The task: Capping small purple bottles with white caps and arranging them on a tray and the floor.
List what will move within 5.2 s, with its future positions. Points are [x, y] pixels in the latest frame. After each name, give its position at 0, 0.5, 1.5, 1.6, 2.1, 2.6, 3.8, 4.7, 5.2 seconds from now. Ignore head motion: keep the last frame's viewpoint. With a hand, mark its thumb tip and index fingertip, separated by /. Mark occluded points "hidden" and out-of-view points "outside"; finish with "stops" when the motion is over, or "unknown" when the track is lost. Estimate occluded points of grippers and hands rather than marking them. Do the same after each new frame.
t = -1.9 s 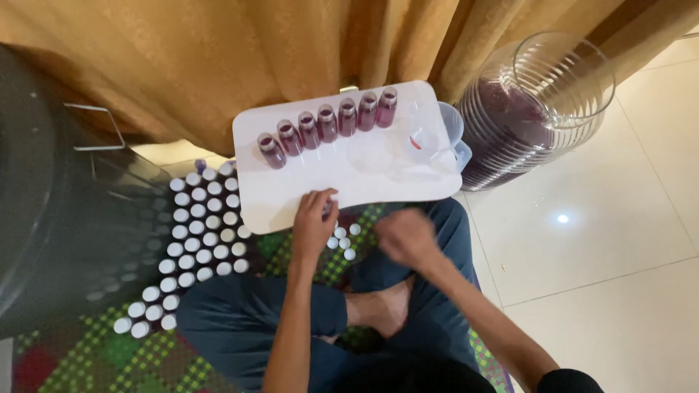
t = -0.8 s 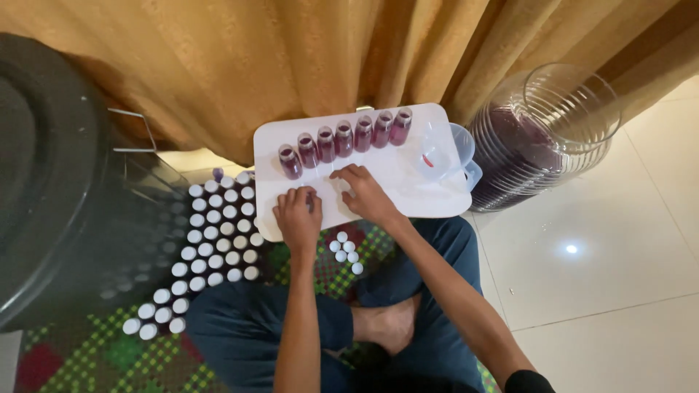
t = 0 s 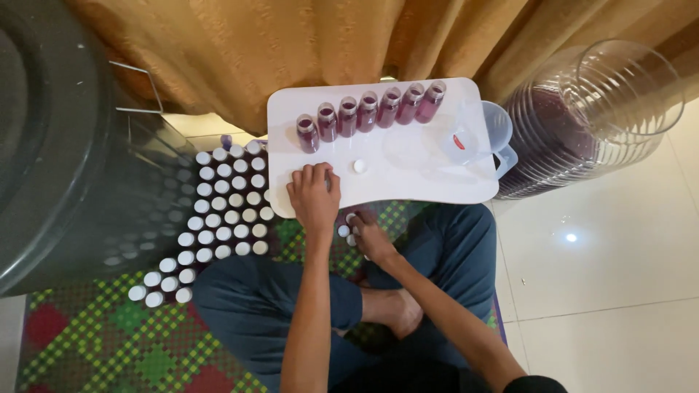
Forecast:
white bottle cap: hidden [381, 189] [386, 155] stops
white bottle cap: [366, 229] [366, 229] hidden hidden [376, 215] [413, 158] stops
white bottle cap: [351, 218] [351, 218] [351, 218] [351, 218] [351, 218] [351, 218] [408, 174] [401, 167] [401, 167]
white bottle cap: [343, 230] [343, 230] [343, 230] [343, 230] [343, 230] [343, 230] [343, 230] [372, 198] [390, 178]
right hand: [356, 236]/[350, 219] [374, 198]/[375, 183] [358, 238]/[354, 230] [356, 238]/[350, 229] [376, 223]/[371, 210] [413, 170]/[410, 151] [398, 176]/[399, 173] [338, 243]/[334, 230] [384, 190]/[381, 164]

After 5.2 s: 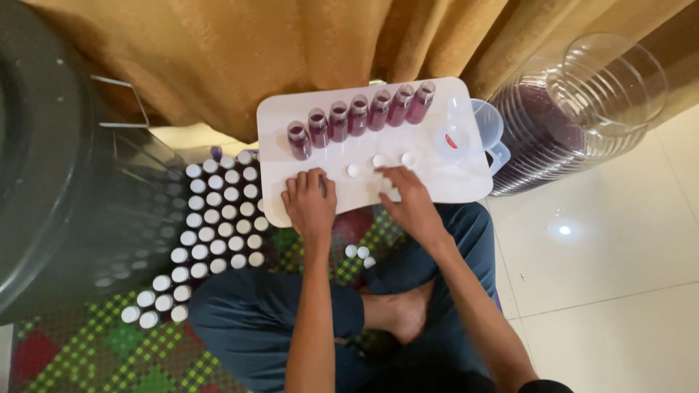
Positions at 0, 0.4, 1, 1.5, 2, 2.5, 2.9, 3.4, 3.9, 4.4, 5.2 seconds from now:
white bottle cap: [363, 252] [363, 252] [363, 252] [357, 229] [357, 182] stops
white bottle cap: [369, 262] [369, 262] [369, 262] [369, 262] [369, 262] [359, 235] [350, 211] [337, 177] [340, 177] stops
left hand: [323, 179]/[322, 180] [323, 179]/[322, 180] [322, 179]/[322, 180] [324, 178]/[323, 179] [325, 179]/[324, 178] [324, 180]/[323, 179] [322, 179]/[323, 178] [324, 177]/[322, 178] [323, 179]/[322, 178] [311, 179]/[301, 167] [316, 167]/[274, 142]
right hand: [380, 196]/[376, 169] [381, 188]/[371, 169] [364, 261]/[360, 242] [356, 240]/[351, 221] [362, 191]/[349, 179] [368, 258]/[364, 239] [359, 264]/[355, 247] [347, 192]/[333, 175] [347, 190]/[335, 175] [349, 266]/[345, 241] [349, 263]/[346, 247]

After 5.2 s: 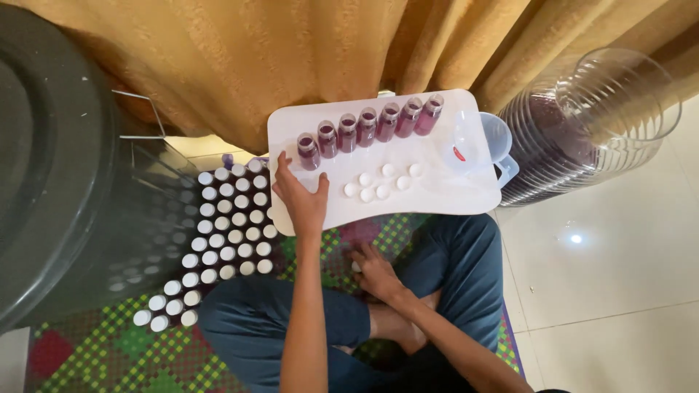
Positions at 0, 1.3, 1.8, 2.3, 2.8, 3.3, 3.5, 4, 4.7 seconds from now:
small purple bottle: [309, 151] [323, 190] [323, 193] [324, 194] [325, 195] [324, 192] [325, 193] [329, 192] [304, 156]
white bottle cap: [351, 189] [324, 172] [325, 181] [329, 176] [329, 177] [325, 175] [326, 177] [327, 177] [301, 142]
left hand: [324, 178]/[283, 154] [336, 197]/[322, 179] [340, 197]/[322, 179] [338, 196]/[322, 176] [340, 198]/[323, 177] [342, 195]/[323, 176] [341, 194]/[323, 175] [341, 192]/[324, 177] [319, 160]/[299, 146]
right hand: [355, 273]/[352, 256] [322, 178]/[319, 162] [332, 182]/[316, 172] [321, 180]/[323, 162] [320, 179]/[323, 162] [322, 185]/[323, 163] [321, 184]/[326, 166] [318, 183]/[330, 167] [356, 189]/[353, 173]

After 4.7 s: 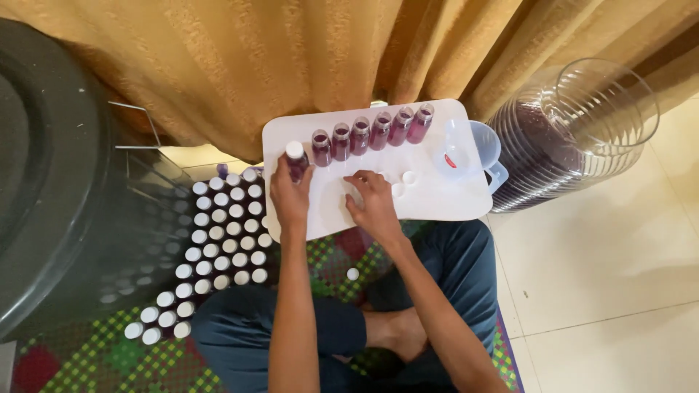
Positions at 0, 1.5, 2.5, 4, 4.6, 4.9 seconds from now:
small purple bottle: [321, 148] [337, 186] [338, 189] [308, 190] [286, 179] [286, 179]
white bottle cap: hidden [375, 179] [339, 180] [308, 177] [282, 169] [282, 169]
left hand: [312, 167]/[293, 154] [343, 189]/[331, 173] [342, 197]/[338, 168] [327, 189]/[306, 173] [339, 182]/[328, 170] [354, 152]/[328, 131]
right hand: [349, 196]/[345, 180] [367, 180]/[373, 170] [347, 179]/[328, 177] [343, 181]/[345, 157] [383, 180]/[378, 167] [386, 170]/[387, 158]

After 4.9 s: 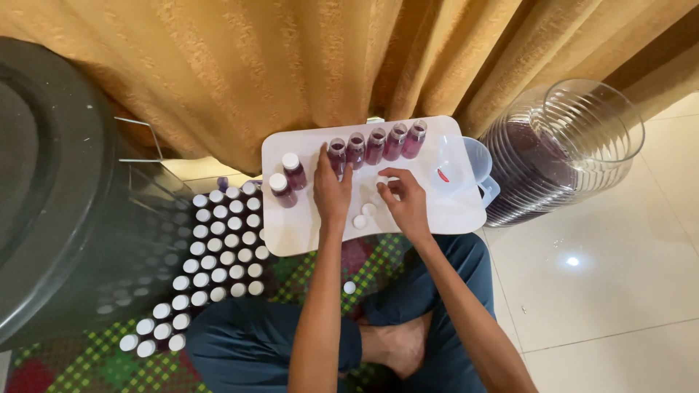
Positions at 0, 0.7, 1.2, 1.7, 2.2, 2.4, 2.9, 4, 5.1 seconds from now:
small purple bottle: [337, 156] [333, 204] [331, 209] [331, 209] [333, 209] [331, 210] [280, 219] stops
small purple bottle: [356, 151] [356, 151] [356, 151] [356, 151] [356, 151] [356, 151] [356, 151] [350, 172] [337, 208]
white bottle cap: [382, 180] [337, 192] [331, 200] [333, 195] [335, 196] [333, 197] [277, 207] stops
white bottle cap: [403, 192] [403, 192] [403, 192] [403, 192] [403, 192] [403, 192] hidden hidden [340, 194]
left hand: [349, 167]/[324, 146] [345, 215]/[332, 191] [343, 216]/[334, 196] [344, 216]/[333, 194] [345, 216]/[331, 195] [346, 215]/[330, 194] [296, 219]/[266, 209] [359, 179]/[345, 159] [352, 217]/[337, 192]
right hand: [380, 184]/[381, 172] [340, 200]/[336, 180] [346, 199]/[321, 199] [334, 204]/[335, 188] [330, 202]/[336, 188] [329, 202]/[334, 186] [391, 199]/[383, 190] [405, 202]/[392, 186] [337, 203]/[339, 192]

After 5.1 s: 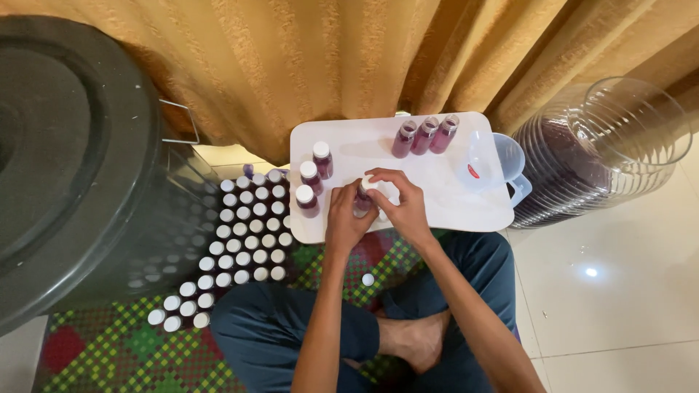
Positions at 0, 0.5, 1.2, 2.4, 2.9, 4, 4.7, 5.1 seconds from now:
small purple bottle: [364, 196] [363, 200] [362, 202] [363, 195] [343, 146] stops
small purple bottle: [404, 140] [404, 140] [404, 140] [404, 140] [404, 140] [401, 149] [362, 202] [362, 201]
white bottle cap: [370, 181] [365, 187] [363, 189] [365, 182] [339, 136] stops
white bottle cap: [417, 193] [417, 193] [417, 193] [417, 193] [417, 193] [425, 185] [369, 190] [364, 188]
left hand: [377, 207]/[364, 182] [377, 208]/[363, 183] [375, 209]/[362, 190] [373, 201]/[353, 180] [357, 204]/[355, 200] [410, 156]/[397, 138] [377, 208]/[365, 185] [374, 208]/[362, 183]
right hand: [366, 190]/[369, 180] [379, 194]/[355, 185] [371, 191]/[354, 185] [355, 198]/[358, 175] [335, 152]/[337, 130] [420, 191]/[414, 170] [374, 191]/[359, 183] [376, 190]/[353, 187]

